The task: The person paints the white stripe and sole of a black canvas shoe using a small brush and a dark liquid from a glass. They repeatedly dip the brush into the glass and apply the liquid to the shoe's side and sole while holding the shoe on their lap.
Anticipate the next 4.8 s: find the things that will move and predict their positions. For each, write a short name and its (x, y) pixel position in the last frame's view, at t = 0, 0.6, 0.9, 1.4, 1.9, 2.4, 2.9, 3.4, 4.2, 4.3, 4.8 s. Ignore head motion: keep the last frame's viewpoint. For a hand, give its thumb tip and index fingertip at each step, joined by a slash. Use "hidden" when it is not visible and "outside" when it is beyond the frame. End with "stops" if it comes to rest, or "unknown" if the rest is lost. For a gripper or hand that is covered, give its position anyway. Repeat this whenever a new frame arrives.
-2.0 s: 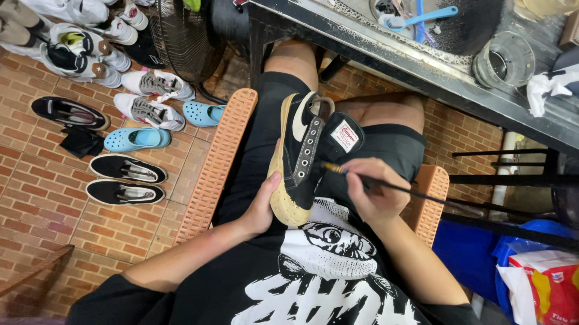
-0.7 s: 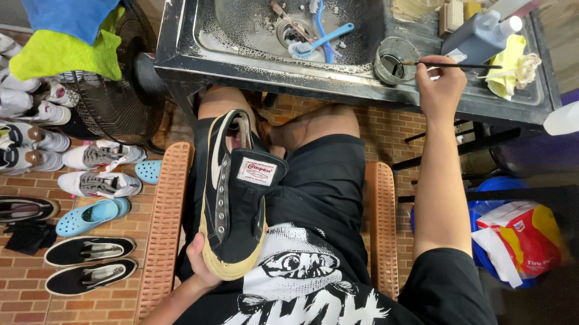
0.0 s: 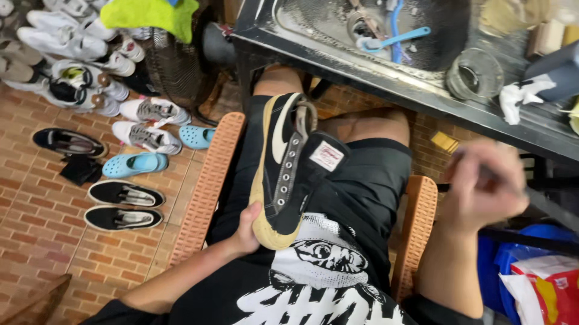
long black paintbrush: (493, 175) (391, 217) (378, 227) (390, 212) (386, 218) (379, 237) (382, 215) (387, 197) (389, 192) (389, 196) (388, 189)
left hand: (256, 201)/(284, 194) (257, 200)/(263, 157) stops
right hand: (479, 144)/(465, 150) (332, 195)/(337, 194) (319, 205)/(324, 203) (328, 188)/(333, 186) (323, 196)/(326, 195) (317, 211)/(321, 208) (317, 194)/(322, 195) (322, 176)/(326, 177) stops

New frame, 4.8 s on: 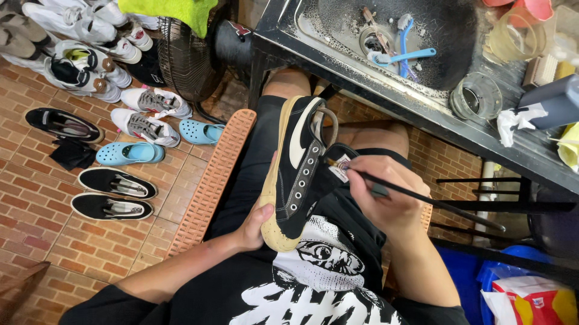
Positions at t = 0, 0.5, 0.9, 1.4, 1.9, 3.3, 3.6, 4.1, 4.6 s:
black canvas sneaker with white stripe and cream sole: (296, 172) (295, 171) (295, 169) (296, 158) (280, 163) (321, 210) (324, 204) (335, 202) (335, 202)
long black paintbrush: (409, 193) (410, 197) (450, 161) (383, 153) (394, 154) (542, 100) (552, 113) (475, 263) (429, 249)
right hand: (345, 174)/(349, 175) (341, 174)/(345, 177) (440, 146)/(431, 136) (348, 136)/(351, 128) (359, 132)/(358, 120) (507, 103)/(502, 101) (514, 106)/(512, 106) (434, 222)/(431, 223) (394, 213)/(395, 213)

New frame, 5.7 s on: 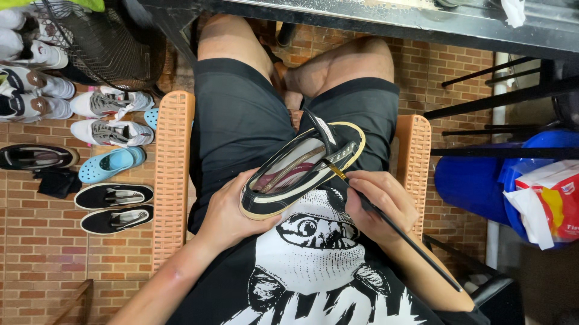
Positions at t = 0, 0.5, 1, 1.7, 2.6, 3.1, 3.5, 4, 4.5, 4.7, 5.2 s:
long black paintbrush: (387, 220) (406, 210) (417, 183) (403, 208) (401, 213) (409, 201) (420, 189) (426, 159) (428, 151) (430, 156) (429, 163)
right hand: (345, 183)/(347, 183) (358, 172)/(359, 174) (374, 157)/(374, 157) (356, 172)/(356, 172) (352, 175)/(353, 176) (361, 172)/(361, 170) (372, 159)/(373, 161) (383, 148)/(380, 149) (388, 144)/(386, 145) (387, 144)/(386, 145) (384, 147)/(381, 147)

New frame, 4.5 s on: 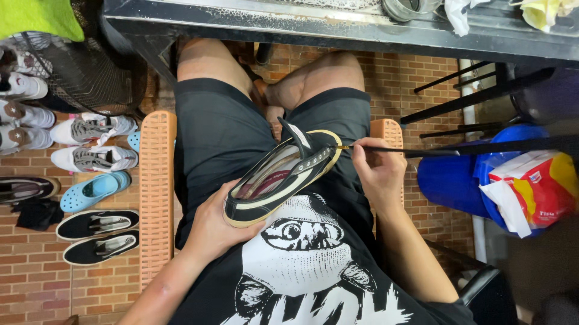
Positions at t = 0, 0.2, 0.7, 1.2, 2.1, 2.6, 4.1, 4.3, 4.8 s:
black canvas sneaker with white stripe and cream sole: (282, 178) (282, 178) (282, 179) (281, 180) (277, 182) (276, 181) (223, 148) (205, 138) (227, 131)
long black paintbrush: (396, 150) (398, 154) (398, 160) (373, 202) (380, 204) (385, 213) outside outside outside
left hand: (266, 226)/(246, 178) (267, 228)/(245, 178) (266, 227)/(245, 178) (264, 229)/(244, 182) (267, 230)/(243, 182) (268, 230)/(241, 179) (182, 165)/(183, 132) (142, 116)/(166, 98) (184, 88)/(195, 78)
right hand: (360, 147)/(358, 148) (359, 147)/(358, 148) (356, 149)/(354, 150) (323, 177)/(324, 178) (333, 177)/(329, 180) (331, 183)/(325, 190) outside outside outside

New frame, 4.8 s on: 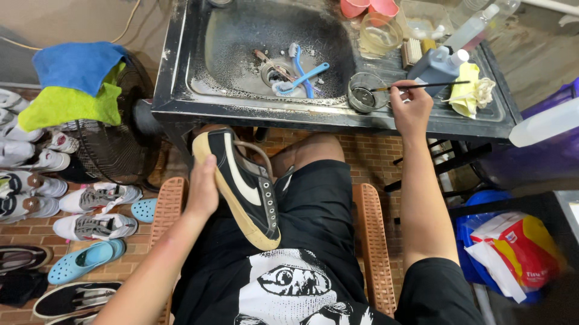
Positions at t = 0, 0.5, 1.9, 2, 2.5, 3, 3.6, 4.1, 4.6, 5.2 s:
black canvas sneaker with white stripe and cream sole: (237, 187) (247, 186) (259, 199) stops
long black paintbrush: (418, 87) (420, 83) (353, 213) (353, 207) (358, 212) (358, 208) (357, 209) (357, 213) (359, 213) (357, 222)
left hand: (210, 154)/(216, 148) (215, 153)/(217, 137) (247, 157)/(240, 159) stops
right hand: (394, 91)/(393, 88) (394, 89)/(395, 88) (304, 208)/(305, 208) (309, 201)/(308, 200) (312, 202)/(312, 202) (308, 201)/(309, 202) (309, 201)/(309, 204) (311, 201)/(310, 204) (310, 205)/(312, 208) (310, 212)/(310, 216)

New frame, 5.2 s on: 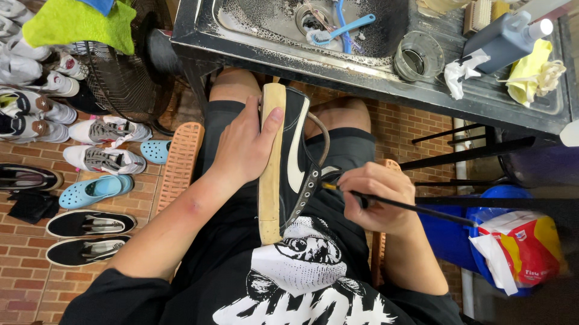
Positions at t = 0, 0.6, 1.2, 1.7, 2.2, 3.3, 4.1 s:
black canvas sneaker with white stripe and cream sole: (286, 162) (286, 162) (285, 162) (284, 162) (275, 162) (260, 159) (248, 155)
long black paintbrush: (396, 204) (397, 206) (386, 218) (387, 222) (423, 213) (516, 111) (479, 86)
left hand: (282, 112)/(266, 109) (281, 111)/(266, 110) (279, 109)/(266, 110) (277, 108)/(264, 111) (261, 94)/(254, 110) (236, 102)/(255, 100) (215, 143)/(245, 129)
right hand: (342, 184)/(342, 188) (345, 181)/(343, 184) (337, 202)/(337, 204) (338, 195)/(338, 199) (360, 190)/(360, 190) (515, 107)/(500, 109) (458, 72)/(457, 77)

